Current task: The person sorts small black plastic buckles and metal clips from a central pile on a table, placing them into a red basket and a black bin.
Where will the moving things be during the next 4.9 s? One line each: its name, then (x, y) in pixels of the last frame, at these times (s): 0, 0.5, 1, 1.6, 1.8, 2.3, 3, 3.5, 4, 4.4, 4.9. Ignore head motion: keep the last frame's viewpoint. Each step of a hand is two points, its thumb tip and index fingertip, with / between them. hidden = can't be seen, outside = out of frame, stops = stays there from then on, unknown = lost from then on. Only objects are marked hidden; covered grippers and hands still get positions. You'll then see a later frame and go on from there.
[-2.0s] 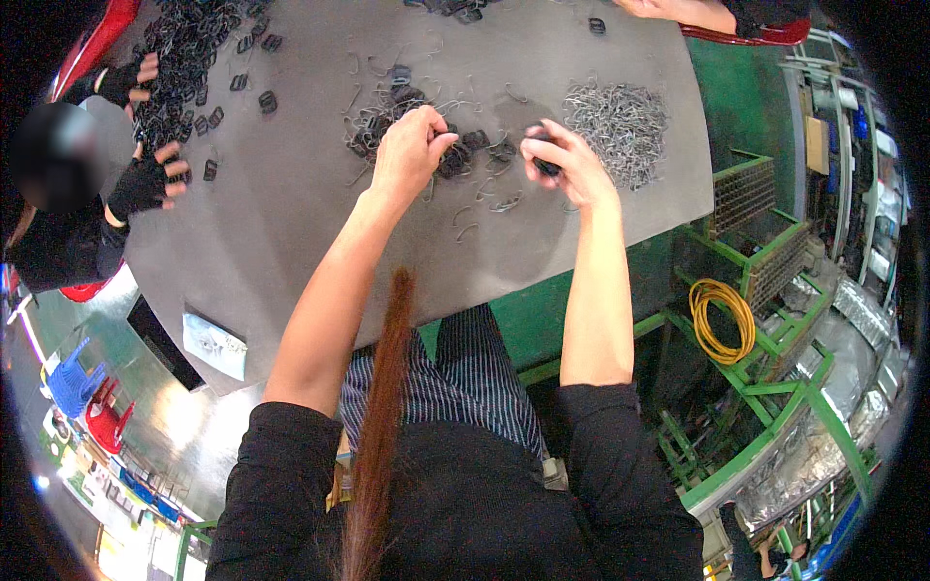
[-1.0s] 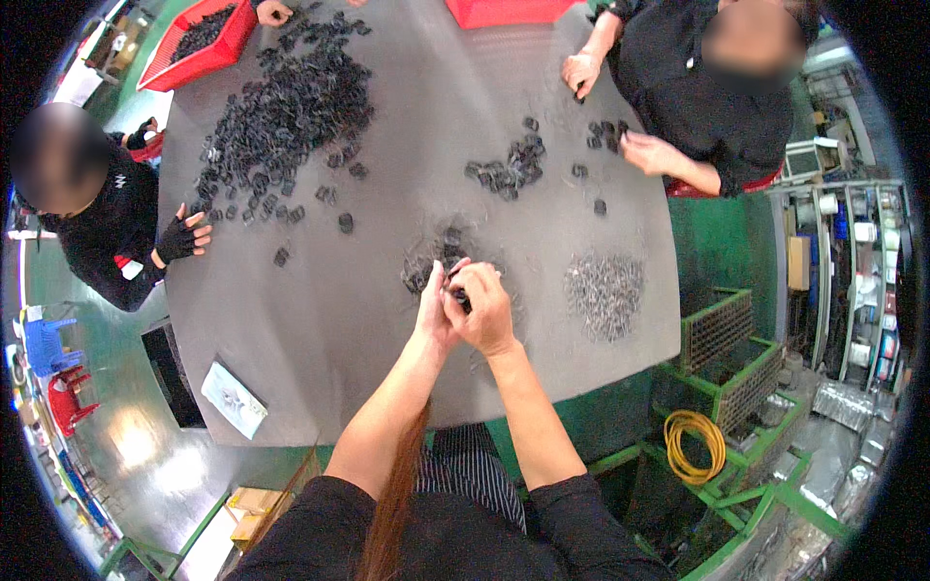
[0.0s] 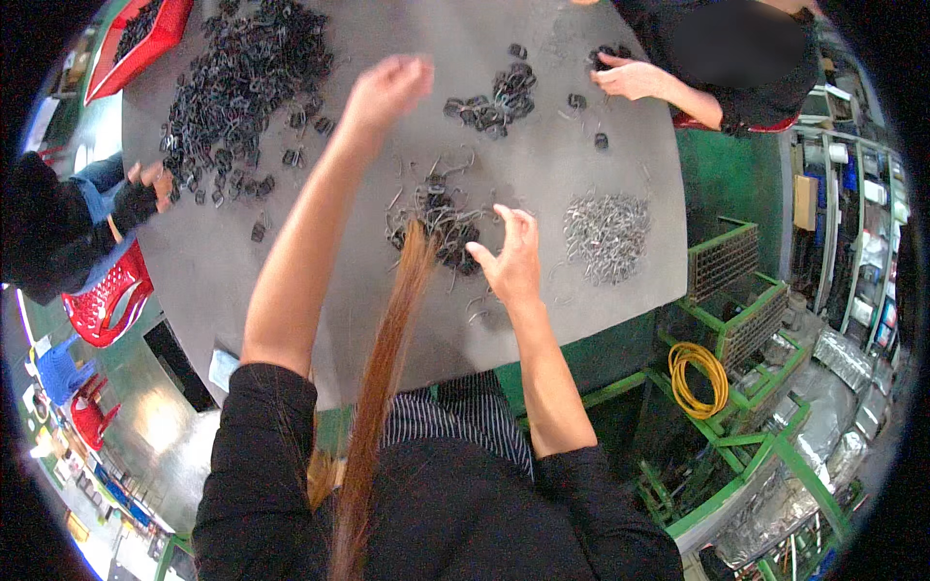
handful of black buckles: hidden hidden hidden hidden hidden hidden hidden hidden (555, 291) (489, 225) (502, 239)
left hand: (422, 69)/(427, 70) (433, 183)/(437, 166) (395, 193)/(399, 189) (415, 189)/(401, 182) (403, 200)/(399, 198) (468, 183)/(458, 174) (443, 207)/(438, 212) (440, 207)/(435, 205) (497, 204)/(490, 192) (455, 207)/(453, 216) (471, 235)/(466, 220)
right hand: (476, 246)/(500, 207) (485, 196)/(489, 179) (470, 195)/(470, 182) (475, 187)/(480, 179) (501, 207)/(501, 201) (455, 230)/(463, 219) (498, 250)/(510, 238) (509, 255)/(519, 253) (567, 280)/(561, 268) (472, 242)/(492, 223) (490, 243)/(509, 236)

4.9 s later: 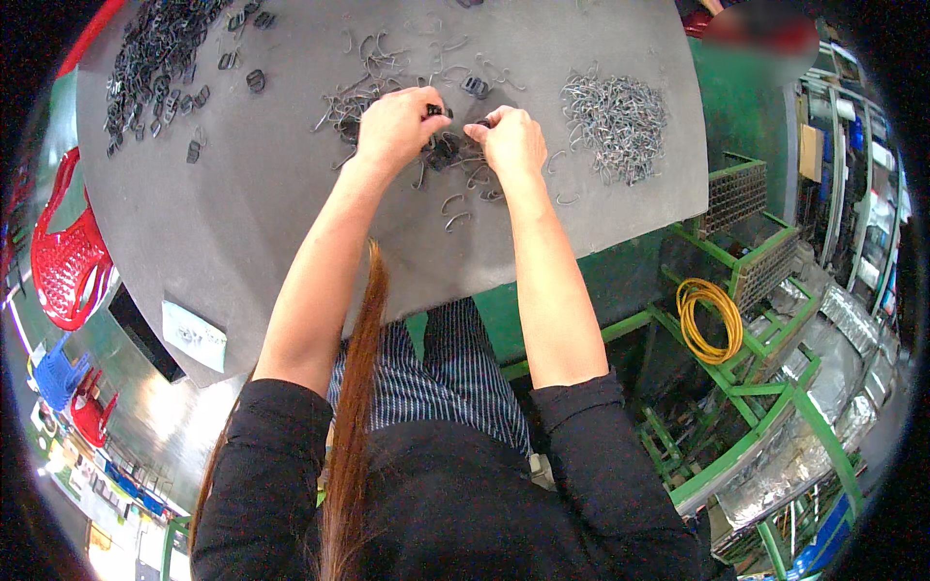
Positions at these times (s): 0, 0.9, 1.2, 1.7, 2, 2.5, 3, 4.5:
handful of black buckles: (487, 128) (509, 168) (455, 157) (498, 174) (475, 153) (389, 148) (355, 42) hidden
left hand: (446, 120)/(439, 104) (426, 148)/(409, 135) (395, 146)/(385, 153) (323, 124)/(330, 142) (330, 107)/(355, 114) (367, 106)/(406, 110) (349, 32)/(368, 24) (327, 83)/(335, 77)
right hand: (471, 133)/(495, 126) (493, 137)/(492, 135) (447, 167)/(457, 152) (475, 149)/(474, 149) (457, 151)/(465, 144) (405, 131)/(412, 122) (340, 44)/(351, 11) (461, 50)/(462, 53)

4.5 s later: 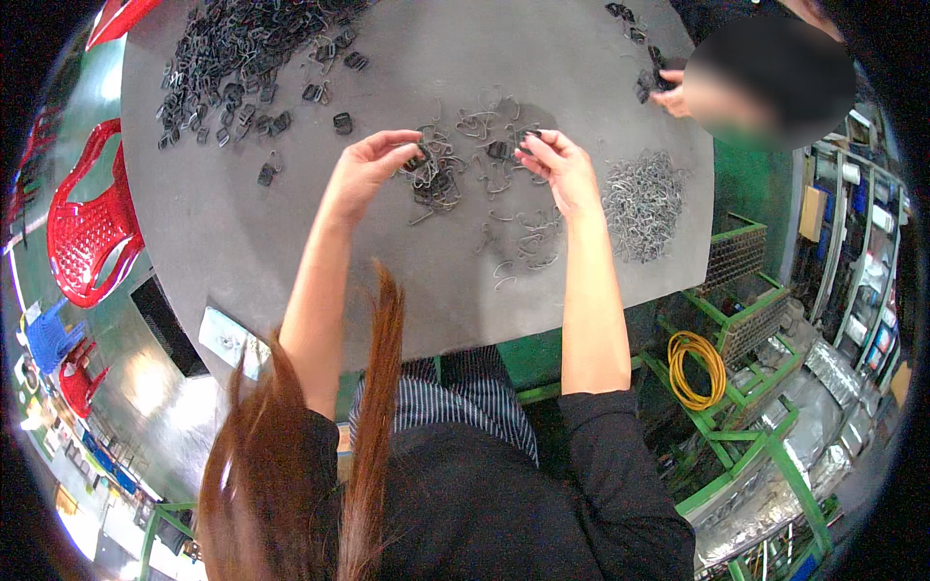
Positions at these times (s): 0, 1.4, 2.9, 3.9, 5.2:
black plastic bin: hidden hidden hidden (292, 267) (343, 286)
left hand: (412, 148)/(417, 141) (427, 191)/(420, 178) (347, 152)/(317, 129) (430, 354)/(423, 350) (365, 352)/(364, 350)
right hand: (530, 139)/(529, 139) (472, 188)/(477, 182) (385, 122)/(396, 74) (338, 272)/(329, 260) (410, 292)/(400, 295)

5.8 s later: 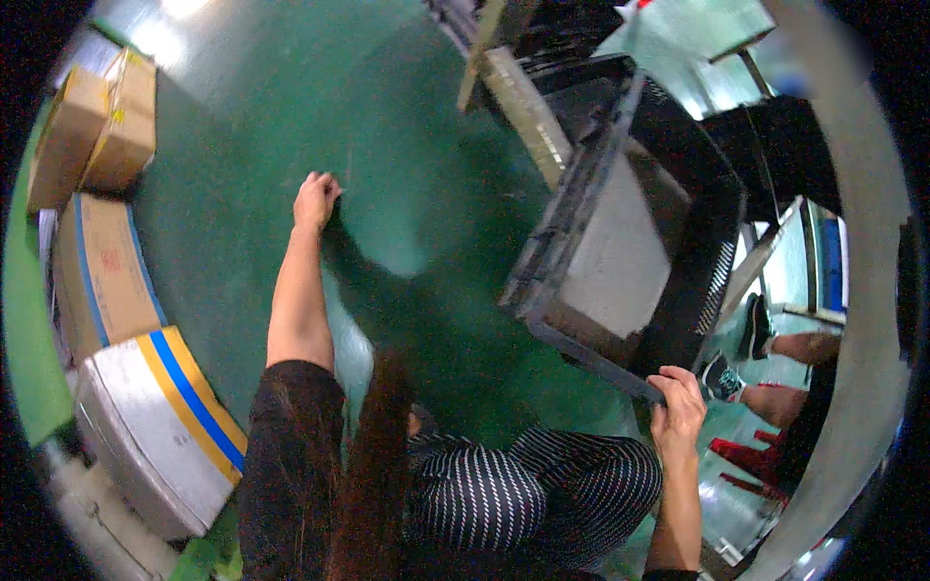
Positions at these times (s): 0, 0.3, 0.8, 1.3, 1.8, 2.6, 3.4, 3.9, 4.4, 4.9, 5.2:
black plastic bin: (628, 235) (634, 237) (508, 376) (491, 472) (591, 527) (642, 538) (580, 537) (576, 550) (621, 555) (623, 549) (632, 546)
bunch of loose metal clips: (875, 375) (875, 375) (875, 375) (875, 375) (875, 375) (875, 375) (875, 375) (870, 361) (824, 481) (815, 500) (772, 562)
left hand: (338, 190)/(331, 186) (357, 149)/(355, 151) (322, 372)/(319, 334) (415, 490)/(418, 453) (582, 546)/(566, 523) (636, 561)/(625, 542) (575, 539)/(574, 530) (561, 562)/(565, 554) (626, 526)/(622, 509) (613, 560)/(608, 540) (613, 570)/(605, 551)
right hand: (659, 403)/(656, 378) (644, 393)/(642, 378) (579, 555)/(579, 546) (796, 543)/(799, 540) (815, 501)/(818, 485) (790, 540)/(805, 526) (809, 488)/(814, 487) (874, 344)/(878, 325) (829, 482)/(840, 458) (841, 451)/(858, 411) (774, 570)/(796, 542)

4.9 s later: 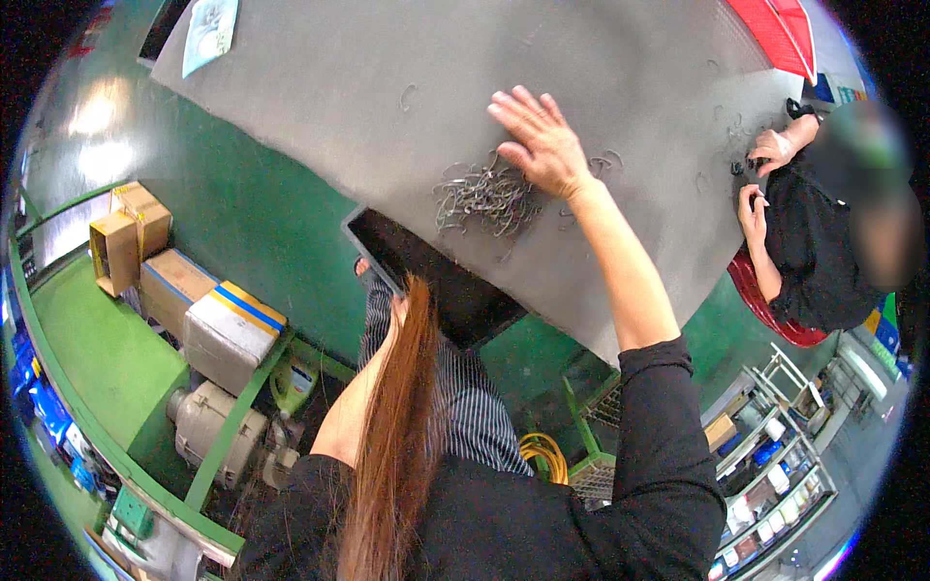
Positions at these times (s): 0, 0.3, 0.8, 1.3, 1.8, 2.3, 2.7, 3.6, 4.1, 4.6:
black plastic bin: (436, 282) (439, 278) (437, 274) (442, 272) (436, 276) (441, 261) (444, 261) (425, 276) (405, 281) (379, 272)
bunch of loose metal clips: (487, 199) (450, 260) hidden hidden hidden hidden hidden hidden hidden hidden
left hand: (416, 285)/(419, 274) (417, 293)/(417, 281) (420, 288)/(414, 275) (419, 296)/(410, 270) (415, 299)/(405, 268) (419, 292)/(405, 263) (418, 290)/(402, 261) (382, 290)/(374, 268) (370, 302)/(369, 293) (380, 306)/(381, 306)
right hand: (504, 147)/(500, 105) (438, 264)/(418, 230) (578, 171)/(594, 136) (425, 184)/(413, 148) (419, 278)/(395, 258) (466, 256)/(479, 256) (459, 278)/(467, 281) (565, 305)/(590, 294) (678, 267)/(694, 274) (702, 154)/(720, 149)

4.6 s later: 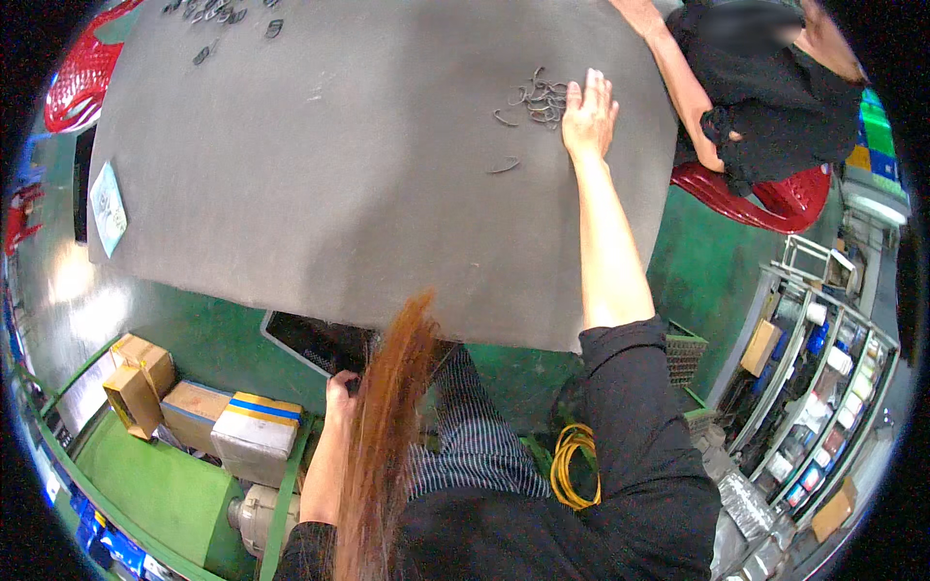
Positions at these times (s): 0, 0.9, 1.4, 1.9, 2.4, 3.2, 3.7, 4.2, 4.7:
black plastic bin: (337, 346) (333, 326) (275, 306) (250, 155) (246, 140) hidden hidden hidden hidden
left hand: (350, 375)/(351, 375) (332, 385)/(321, 366) (246, 348)/(236, 335) (313, 332)/(315, 324) (309, 312)/(311, 306) unknown
right hand: (570, 87)/(591, 70) (340, 363)/(317, 339) (321, 291)/(336, 256) (278, 151)/(285, 145) (266, 147)/(273, 143) (233, 336)/(237, 326) (212, 166)/(216, 160) (279, 72)/(307, 40) (254, 4)/outside

